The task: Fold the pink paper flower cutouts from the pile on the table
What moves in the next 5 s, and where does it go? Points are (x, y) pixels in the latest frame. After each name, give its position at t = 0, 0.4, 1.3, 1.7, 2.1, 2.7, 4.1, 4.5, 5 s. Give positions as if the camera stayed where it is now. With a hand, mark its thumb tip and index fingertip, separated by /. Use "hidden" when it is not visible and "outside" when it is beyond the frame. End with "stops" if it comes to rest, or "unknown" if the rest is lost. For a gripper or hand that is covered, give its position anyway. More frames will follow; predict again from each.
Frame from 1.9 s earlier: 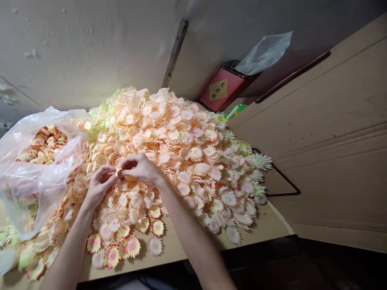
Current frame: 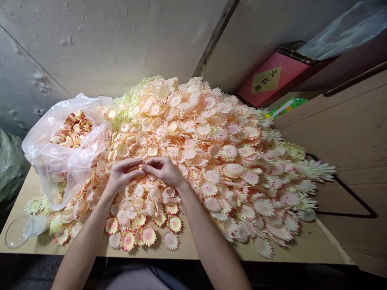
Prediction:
left hand: (143, 173)/(141, 162) (143, 173)/(141, 162) (142, 173)/(141, 162) (141, 171)/(139, 160) (132, 161)/(129, 157) (135, 162)/(132, 154) (140, 166)/(141, 159) (137, 163)/(136, 156) (140, 168)/(139, 162)
right hand: (141, 169)/(141, 171) (142, 171)/(143, 171) (144, 164)/(145, 171) (144, 164)/(145, 170) (145, 164)/(147, 169) (153, 156)/(152, 163) (143, 165)/(144, 167) (144, 163)/(145, 167) (143, 163)/(142, 165)

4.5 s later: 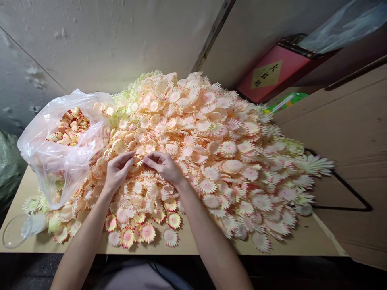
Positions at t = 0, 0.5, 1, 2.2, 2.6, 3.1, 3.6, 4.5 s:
left hand: (135, 160)/(135, 153) (139, 165)/(138, 159) stops

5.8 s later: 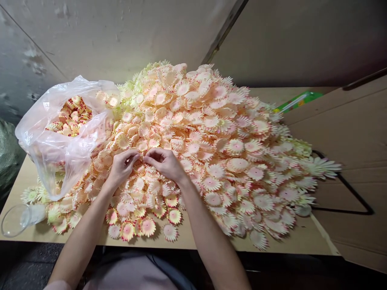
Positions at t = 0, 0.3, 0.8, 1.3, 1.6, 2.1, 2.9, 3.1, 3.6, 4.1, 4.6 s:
right hand: (142, 159)/(144, 160) (144, 157)/(144, 159) (143, 161)/(143, 158) (143, 161)/(146, 158) (144, 160)/(147, 158) (144, 159)/(149, 158) (144, 160)/(154, 159) (145, 159)/(154, 159) (143, 160)/(149, 158) (145, 157)/(149, 158) (142, 161)/(146, 157)

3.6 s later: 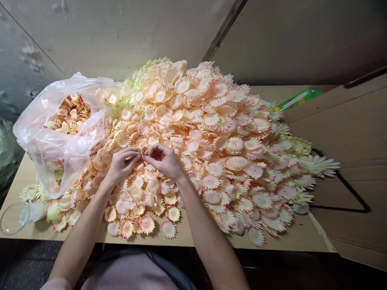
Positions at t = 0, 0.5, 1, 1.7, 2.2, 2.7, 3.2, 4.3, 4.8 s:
right hand: (142, 158)/(148, 156) (144, 155)/(149, 156) (141, 159)/(145, 155) (170, 136)/(177, 143) (141, 156)/(143, 151) (142, 157)/(143, 150) (145, 152)/(147, 151) (145, 152)/(151, 152) (143, 154)/(151, 154)

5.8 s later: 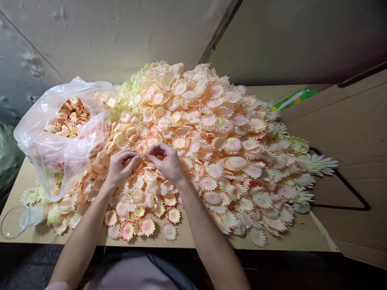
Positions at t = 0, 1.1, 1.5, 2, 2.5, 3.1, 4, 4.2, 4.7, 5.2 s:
left hand: (140, 158)/(140, 158) (140, 158)/(138, 160) (142, 159)/(140, 159) (141, 159)/(140, 161) (137, 154)/(137, 155) (138, 158)/(142, 157) (137, 155)/(135, 146) (139, 157)/(139, 153) (139, 161)/(138, 157) (142, 164)/(140, 158)
right hand: (143, 154)/(149, 154) (140, 159)/(144, 155) (143, 157)/(144, 156) (156, 149)/(154, 148) (147, 153)/(149, 147) (156, 144)/(160, 146) (143, 154)/(145, 147) (141, 156)/(143, 150) (142, 155)/(144, 153) (142, 157)/(146, 152)

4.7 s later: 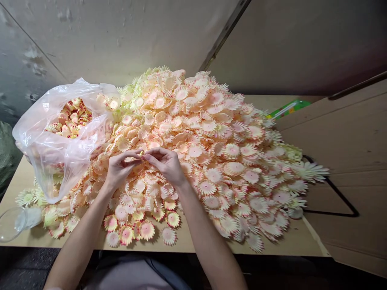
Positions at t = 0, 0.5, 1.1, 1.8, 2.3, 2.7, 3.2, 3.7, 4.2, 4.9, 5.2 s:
pink paper flower cutout: (141, 155) (144, 156) (141, 156) (140, 155) (138, 157) (128, 151) (141, 156) stops
left hand: (141, 164)/(140, 160) (143, 166)/(141, 161) (141, 162)/(139, 155) (138, 158)/(135, 157) (139, 156)/(134, 158) (124, 148)/(120, 149) (135, 157)/(137, 151) (139, 159)/(140, 154) (141, 161)/(141, 156) stops
right hand: (144, 157)/(145, 156) (144, 159)/(148, 155) (143, 160)/(148, 158) (143, 161)/(146, 156) (140, 162)/(144, 169) (143, 163)/(145, 171) (145, 156)/(145, 152) (145, 158)/(148, 156) stops

